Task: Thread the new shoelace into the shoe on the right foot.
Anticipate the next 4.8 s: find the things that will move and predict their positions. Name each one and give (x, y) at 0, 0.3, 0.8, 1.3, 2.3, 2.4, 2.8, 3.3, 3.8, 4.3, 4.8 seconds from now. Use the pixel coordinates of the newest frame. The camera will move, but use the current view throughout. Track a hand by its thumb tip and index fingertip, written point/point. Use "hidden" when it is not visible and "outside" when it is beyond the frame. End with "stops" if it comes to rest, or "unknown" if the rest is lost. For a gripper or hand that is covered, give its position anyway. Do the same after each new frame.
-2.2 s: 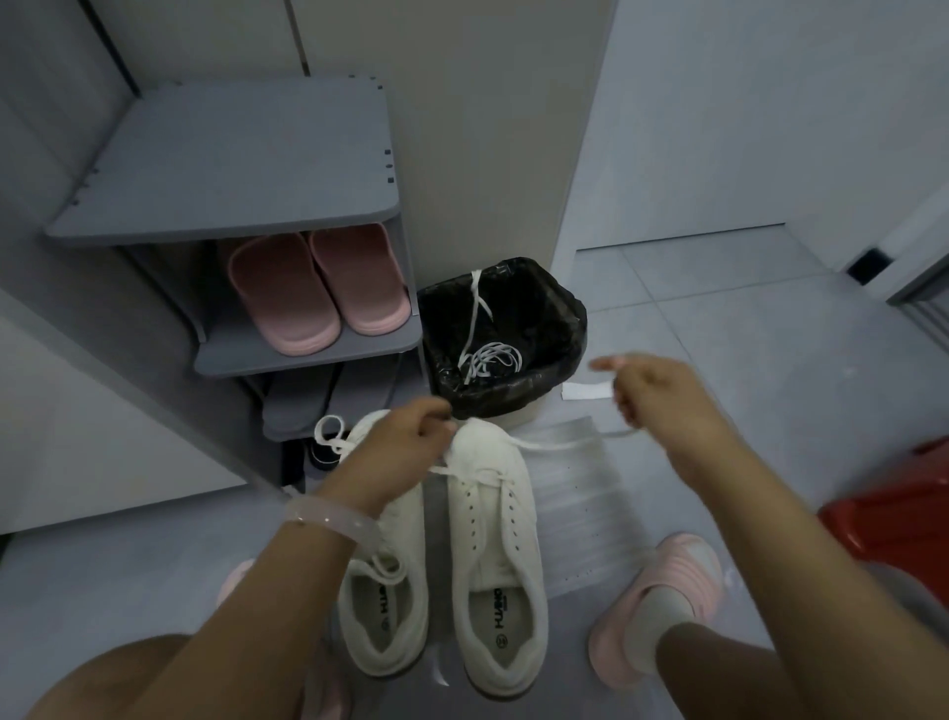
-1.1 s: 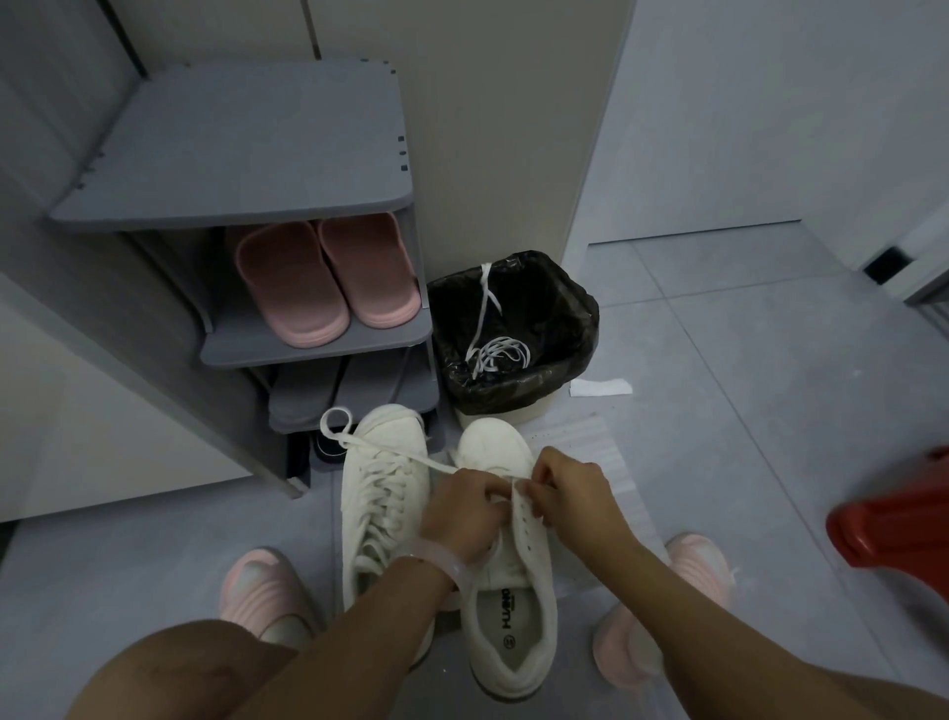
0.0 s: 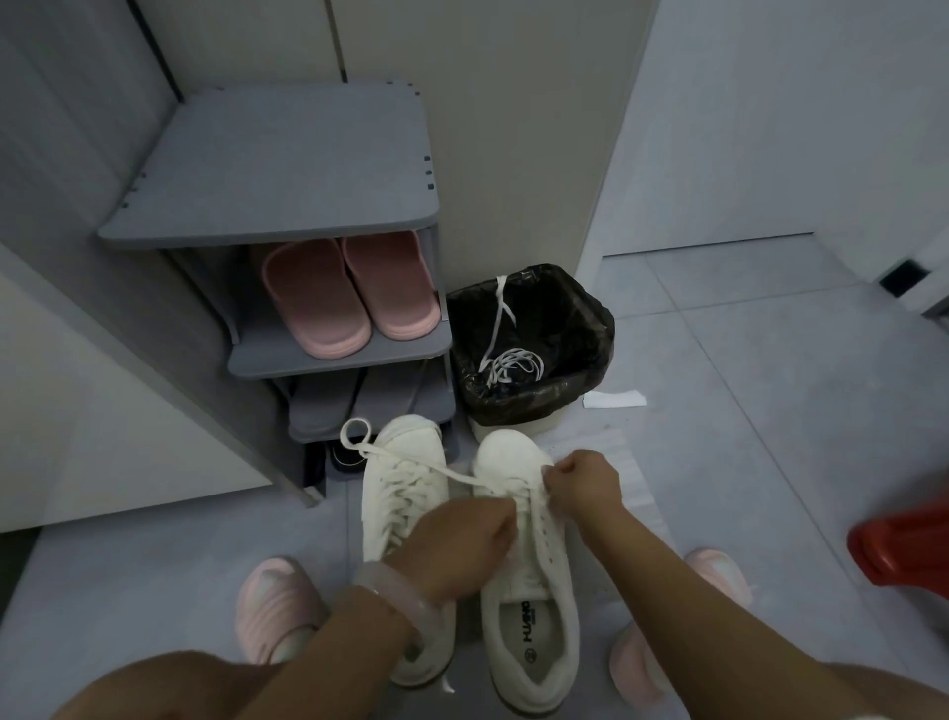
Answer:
white shoelace: (486, 484) (483, 487) (444, 464) (537, 493) (520, 493) (507, 466) (518, 495) (522, 499) (524, 487) (509, 491) (500, 496)
left hand: (516, 513)/(506, 533) (508, 534)/(499, 543) (510, 542)/(512, 544) (476, 480)/(476, 475) (512, 472)/(520, 494) (485, 417)/(491, 432) (481, 495)/(481, 505) (501, 497)/(493, 504) (491, 488)/(483, 498) (501, 497)/(497, 513) (507, 514)/(494, 538)
right hand: (547, 465)/(551, 484) (524, 434)/(509, 438) (449, 453)/(428, 439) (624, 423)/(606, 438) (513, 532)/(511, 460) (516, 530)/(511, 461) (541, 498)/(548, 499) (554, 512)/(557, 513) (555, 484)/(553, 479) (521, 516)/(512, 453) (503, 527)/(505, 460)

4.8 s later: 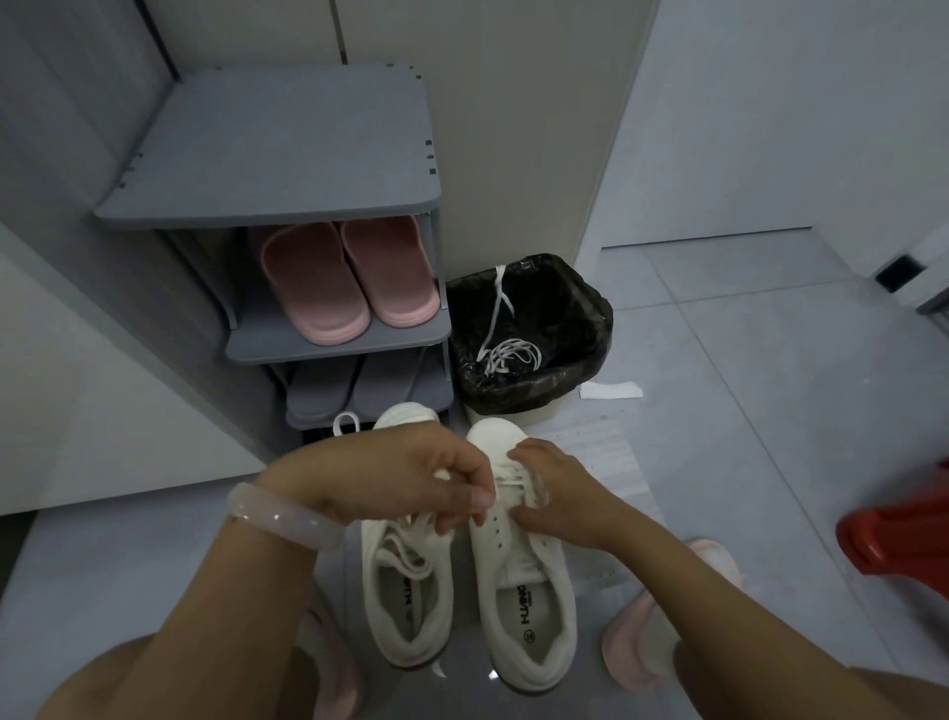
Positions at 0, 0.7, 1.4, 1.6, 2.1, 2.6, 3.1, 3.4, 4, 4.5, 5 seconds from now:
white shoelace: (501, 481) (504, 436) (550, 483) (500, 440) (553, 429) (565, 438) (506, 470) (499, 471) (501, 473) (548, 456) (520, 480)
left hand: (508, 499)/(495, 521) (499, 401)/(517, 382) (468, 420)/(465, 439) (492, 414)/(520, 407) (454, 484)/(448, 517) (469, 459)/(453, 506) (482, 476)/(488, 486) (478, 485)/(471, 483) (477, 484)/(481, 501) (494, 488)/(484, 512) (478, 456)/(479, 470)
right hand: (501, 514)/(503, 448) (500, 437)/(497, 442) (686, 393)/(703, 369) (498, 474)/(480, 424) (659, 339)/(687, 290) (682, 358)/(665, 358) (540, 471)/(533, 470) (521, 482)/(516, 494) (501, 493)/(485, 477) (617, 413)/(601, 420) (495, 529)/(487, 519)

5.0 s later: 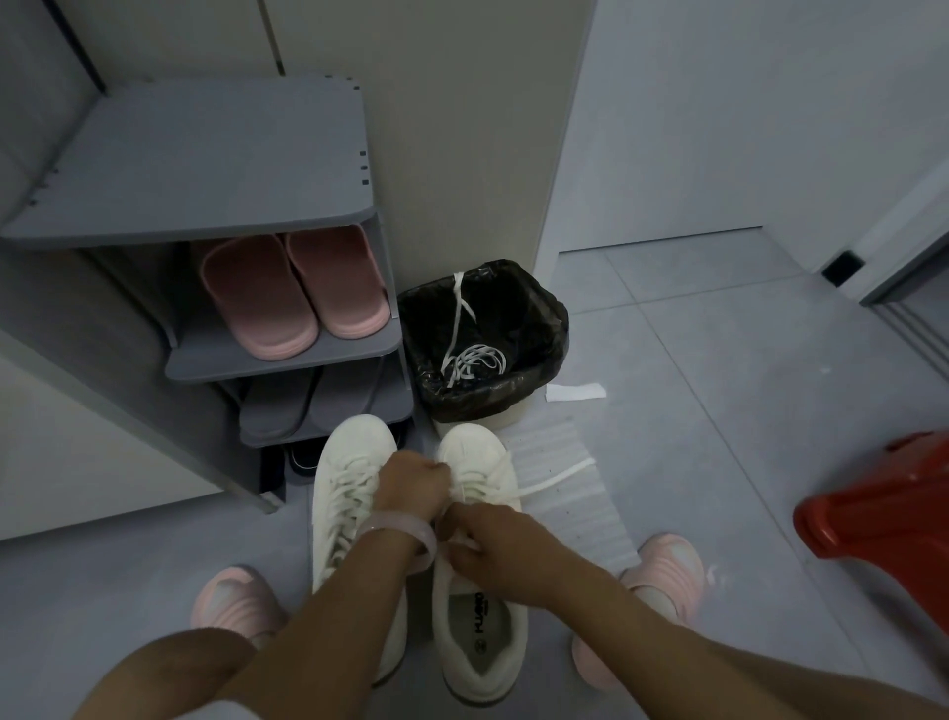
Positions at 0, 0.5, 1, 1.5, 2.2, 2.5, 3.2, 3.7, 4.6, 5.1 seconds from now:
white shoelace: (474, 487) (456, 471) (477, 501) (522, 471) (474, 486) (470, 488) (471, 492) (523, 489) (505, 479) (484, 485)
left hand: (433, 465)/(435, 479) (405, 364)/(421, 353) (473, 508)/(446, 529) (468, 511)/(441, 526) (463, 490)/(455, 489) (433, 477)/(436, 482) (456, 512)/(438, 533) (465, 497)/(450, 479) (475, 479)/(469, 498) (467, 507)/(488, 508)
right hand: (446, 539)/(440, 529) (446, 539)/(433, 530) (496, 513)/(514, 521) (647, 398)/(641, 436) (493, 478)/(503, 474) (491, 488)/(501, 487) (498, 488)/(524, 504) (551, 465)/(558, 482) (527, 472)/(520, 480) (516, 495)/(487, 464)

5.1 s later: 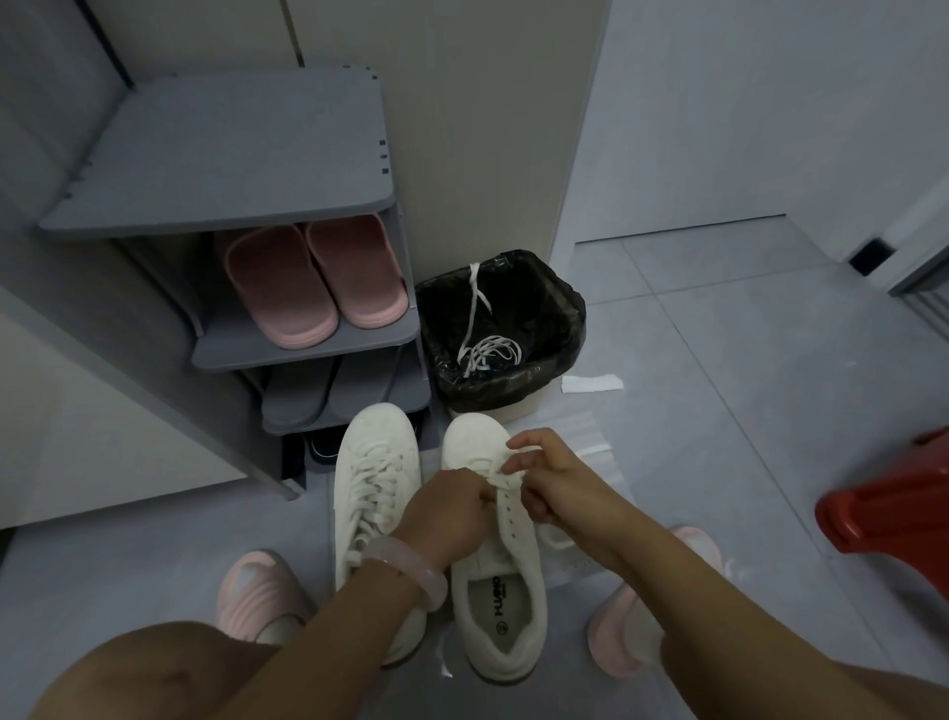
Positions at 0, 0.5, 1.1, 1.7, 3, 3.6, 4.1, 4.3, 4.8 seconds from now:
white shoelace: (501, 472) (513, 469) (514, 471) (500, 472) (486, 474) (520, 466) (492, 472) (491, 476) (471, 487)
left hand: (485, 494)/(505, 496) (512, 471)/(516, 455) (510, 460)/(501, 480) (496, 489)/(506, 485) (455, 479)/(455, 463) (457, 476)/(454, 490) (483, 478)/(475, 487) (495, 471)/(493, 490) (424, 471)/(399, 488)
right hand: (533, 482)/(505, 452) (539, 465)/(512, 426) (514, 460)/(517, 478) (517, 470)/(522, 472) (520, 491)/(523, 492) (579, 418)/(566, 411) (506, 487)/(504, 441) (476, 517)/(486, 455) (512, 480)/(517, 487)

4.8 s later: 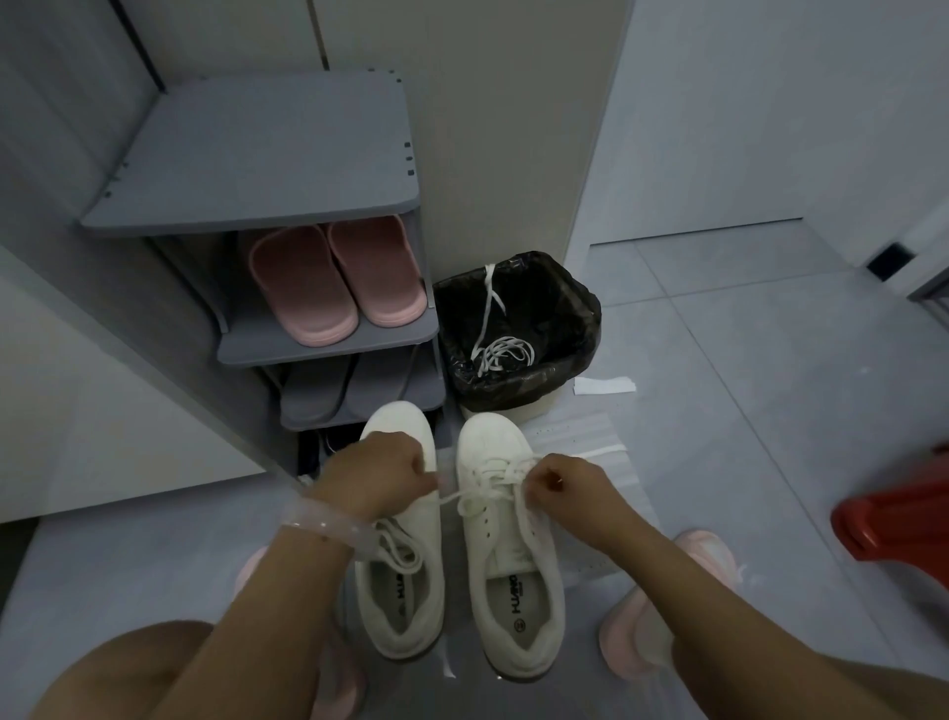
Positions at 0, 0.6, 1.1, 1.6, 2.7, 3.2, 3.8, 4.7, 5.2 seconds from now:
white shoelace: (489, 485) (503, 477) (510, 479) (511, 480) (637, 474) (579, 477) (502, 481) (472, 477) (468, 489)
left hand: (444, 468)/(419, 485) (517, 494)/(493, 472) (513, 487)/(490, 497) (501, 484)/(474, 504) (544, 434)/(543, 420) (558, 418)/(557, 412) (469, 418)/(487, 451) (403, 486)/(390, 484) (431, 546)/(437, 538)
right hand: (530, 479)/(534, 487) (518, 482)/(522, 485) (539, 483)/(536, 461) (506, 519)/(526, 466) (742, 385)/(732, 388) (602, 467)/(595, 469) (484, 342)/(439, 347) (525, 443)/(522, 463) (509, 388)/(484, 403)

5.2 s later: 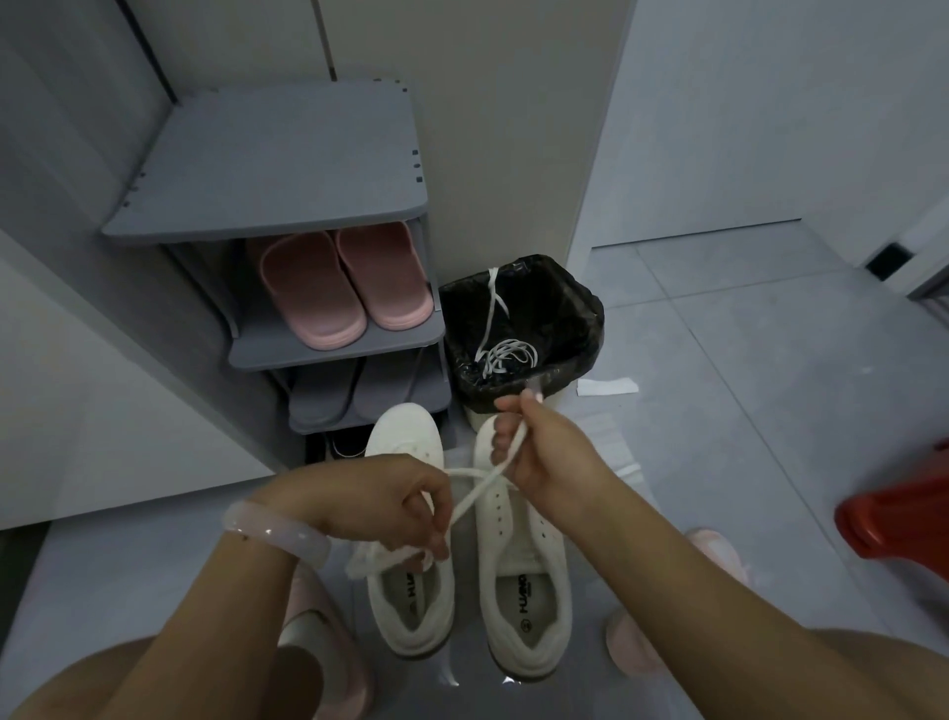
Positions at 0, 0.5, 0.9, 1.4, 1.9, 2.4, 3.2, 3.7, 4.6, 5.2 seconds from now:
white shoelace: (477, 487) (469, 493) (504, 477) (505, 472) (503, 471) (507, 470) (499, 473) (498, 476) (488, 489) (534, 483)
left hand: (442, 542)/(449, 535) (456, 381)/(488, 407) (466, 468)/(473, 480) (470, 483)/(474, 493) (481, 488)/(481, 500) (491, 506)/(473, 525) (491, 499)/(477, 520) (466, 473)/(460, 473) (481, 465)/(481, 490) (494, 518)/(484, 555)
right hand: (516, 388)/(492, 403) (448, 445)/(428, 472) (524, 489)/(524, 512) (509, 496)/(484, 480) (495, 490)/(484, 485) (567, 431)/(554, 434) (515, 473)/(525, 489) (518, 477)/(516, 465) (503, 490)/(502, 485) (551, 478)/(563, 484)

